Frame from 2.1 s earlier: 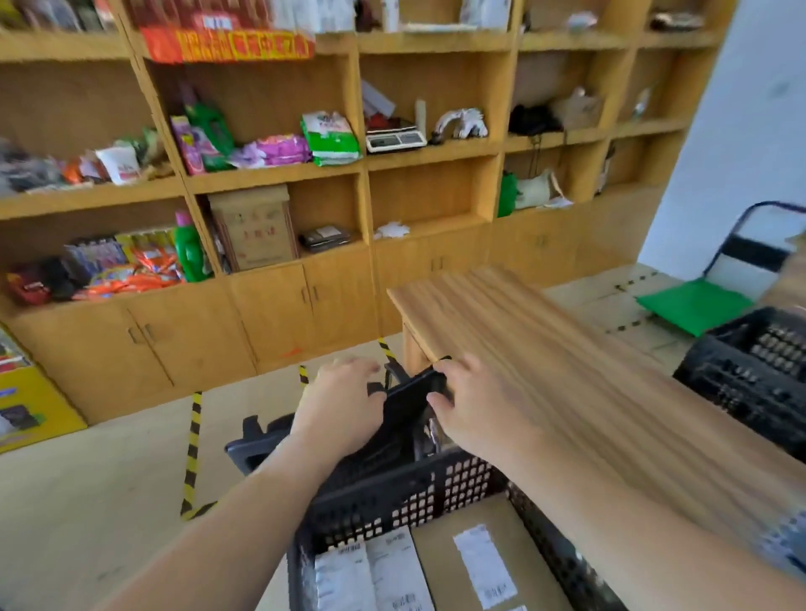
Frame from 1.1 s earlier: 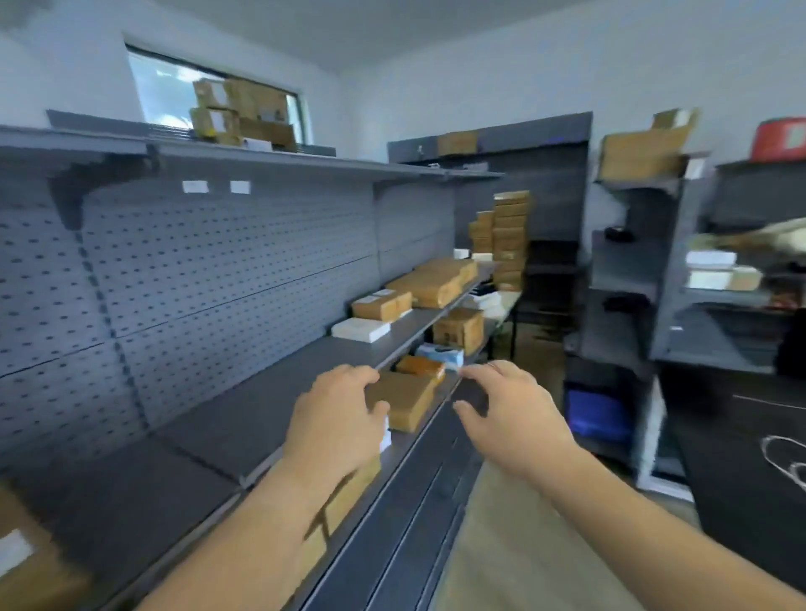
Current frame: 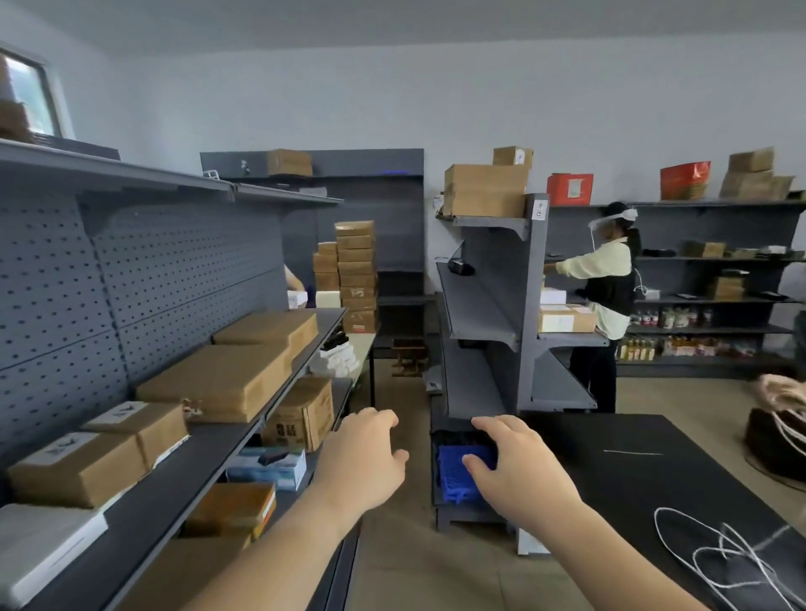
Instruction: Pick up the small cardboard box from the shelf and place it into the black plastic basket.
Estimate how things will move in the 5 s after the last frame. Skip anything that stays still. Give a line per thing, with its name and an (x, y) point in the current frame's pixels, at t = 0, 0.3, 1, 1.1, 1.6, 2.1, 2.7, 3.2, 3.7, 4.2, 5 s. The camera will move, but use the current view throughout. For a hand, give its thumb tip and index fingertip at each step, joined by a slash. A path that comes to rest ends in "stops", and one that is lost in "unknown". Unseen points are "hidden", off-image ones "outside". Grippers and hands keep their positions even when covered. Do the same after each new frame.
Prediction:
flat white box with shipping label: (44, 549) (44, 549) (44, 549) (44, 549) (34, 568) (44, 575) outside (7, 434) (27, 429) (46, 439) (41, 439)
left hand: (408, 443)/(399, 409) (344, 402)/(336, 392) (57, 560)/(18, 558) (42, 558)/outside (48, 556)/(27, 574) (64, 560)/(64, 579) (33, 473)/outside (94, 418)/(47, 416) (86, 427)/(41, 395) (5, 400)/outside (51, 405)/(19, 369)
right hand: (465, 450)/(470, 409) (388, 396)/(387, 369) (123, 506)/(106, 482) (99, 515)/(85, 493) (102, 508)/(105, 512) (109, 509)/(107, 528) (105, 417)/(89, 415) (94, 408)/(66, 405) (79, 429)/(73, 390) (110, 399)/(94, 381) (92, 371)/(71, 336)

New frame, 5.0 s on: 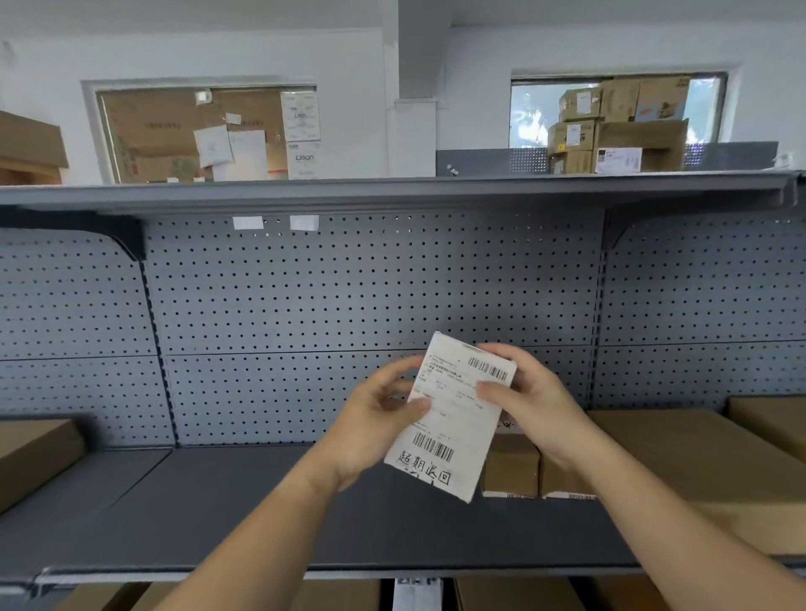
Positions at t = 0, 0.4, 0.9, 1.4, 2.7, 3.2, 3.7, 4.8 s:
flat white box with shipping label: (451, 415) (449, 380) (468, 386) (332, 439) outside outside outside outside
left hand: (426, 398)/(427, 360) (423, 382)/(414, 346) (406, 383)/(409, 362) (233, 499)/(219, 451) unknown
right hand: (477, 385)/(477, 348) (473, 400)/(486, 365) (490, 407)/(501, 375) (362, 454)/(364, 416) outside outside outside outside

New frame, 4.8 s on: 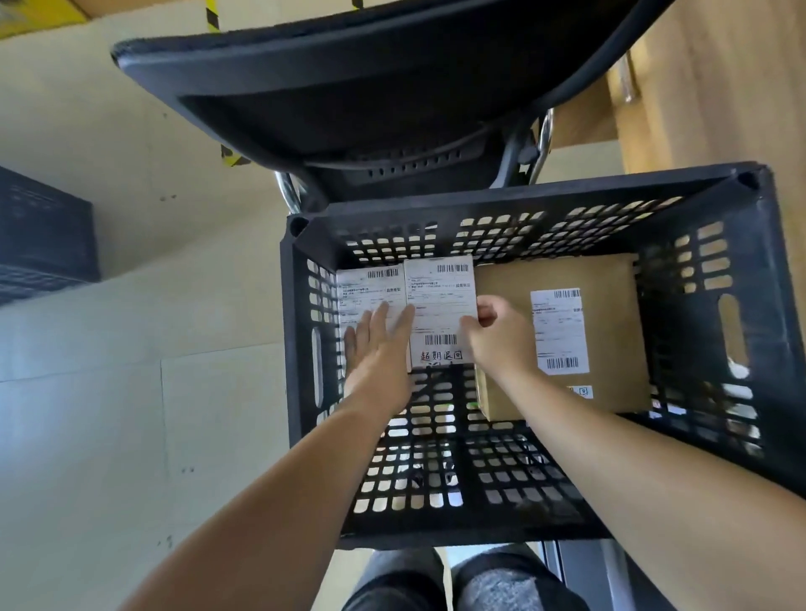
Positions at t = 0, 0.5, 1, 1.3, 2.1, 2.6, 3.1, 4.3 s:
flat white box with shipping label: (441, 311) (445, 310) (451, 333) (478, 416) hidden hidden hidden hidden
left hand: (397, 376)/(404, 299) (395, 365)/(409, 297) (425, 336)/(414, 273) (558, 200)/(556, 80) unknown
right hand: (465, 315)/(465, 306) (466, 315)/(469, 288) (476, 315)/(481, 273) (694, 163)/(738, 20) unknown

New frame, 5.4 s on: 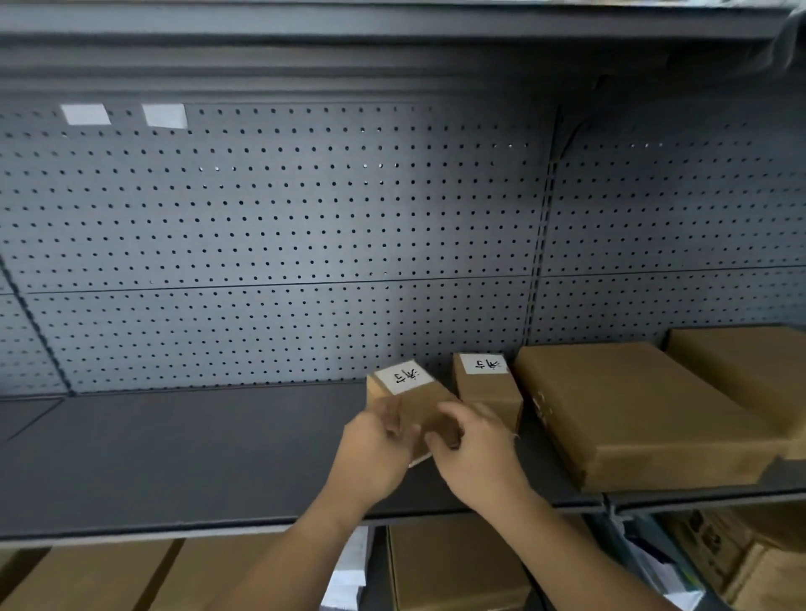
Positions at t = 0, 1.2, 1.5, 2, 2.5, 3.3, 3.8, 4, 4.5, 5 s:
small brown cardboard box with white labels: (411, 406) (402, 370) (397, 356) (397, 356) (398, 368) (408, 378) (417, 363) (421, 374) (398, 319) (405, 321)
left hand: (410, 423)/(406, 407) (377, 382)/(366, 349) (352, 382)/(345, 342) (379, 391)/(358, 352) (328, 390)/(327, 365) (331, 358)/(325, 310) (363, 406)/(326, 369) (325, 389)/(311, 323) (356, 338)/(332, 280) (352, 342)/(339, 286)
right hand: (427, 430)/(436, 400) (420, 394)/(429, 368) (448, 375)/(436, 367) (458, 376)/(444, 355) (423, 392)/(434, 362) (437, 405)/(440, 341) (420, 380)/(456, 342) (442, 364)/(448, 324) (406, 339)/(429, 280) (417, 348)/(432, 288)

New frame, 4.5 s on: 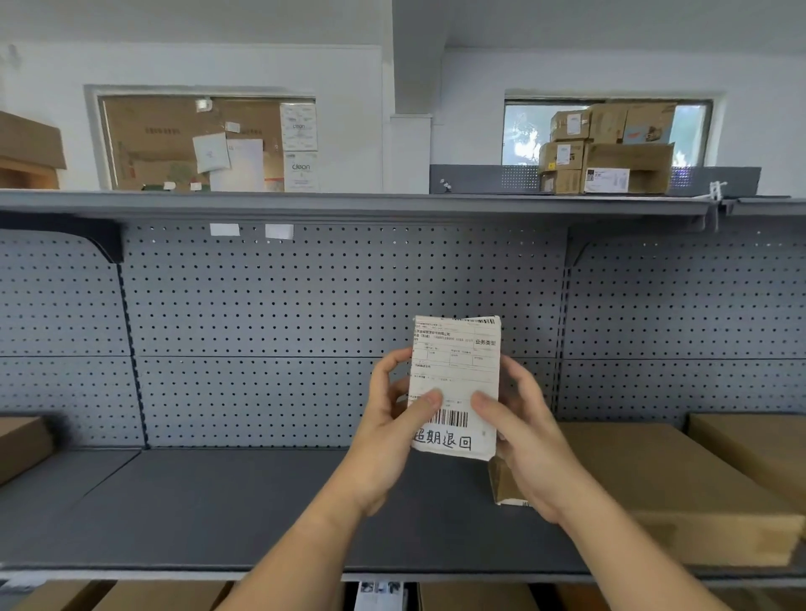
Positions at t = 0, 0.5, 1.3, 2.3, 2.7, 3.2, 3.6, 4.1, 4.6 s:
small brown cardboard box with white labels: (455, 387) (461, 388) (227, 526) hidden hidden outside outside outside outside
left hand: (440, 395)/(421, 354) (437, 397)/(424, 359) outside/(57, 563) unknown
right hand: (472, 398)/(485, 356) (482, 404)/(487, 362) (270, 529)/(256, 475) unknown

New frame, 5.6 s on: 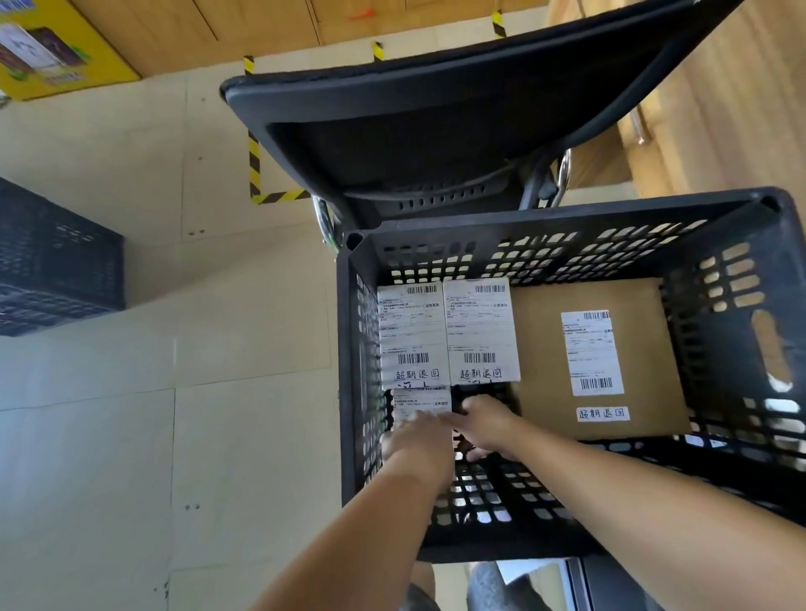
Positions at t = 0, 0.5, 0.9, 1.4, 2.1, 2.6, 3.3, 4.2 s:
small brown cardboard box with white labels: (422, 417) (435, 463) hidden hidden hidden hidden hidden hidden
left hand: (420, 461)/(420, 409) (438, 430)/(431, 404) (687, 144)/(623, 32) unknown
right hand: (434, 417)/(456, 428) (472, 415)/(479, 413) outside unknown

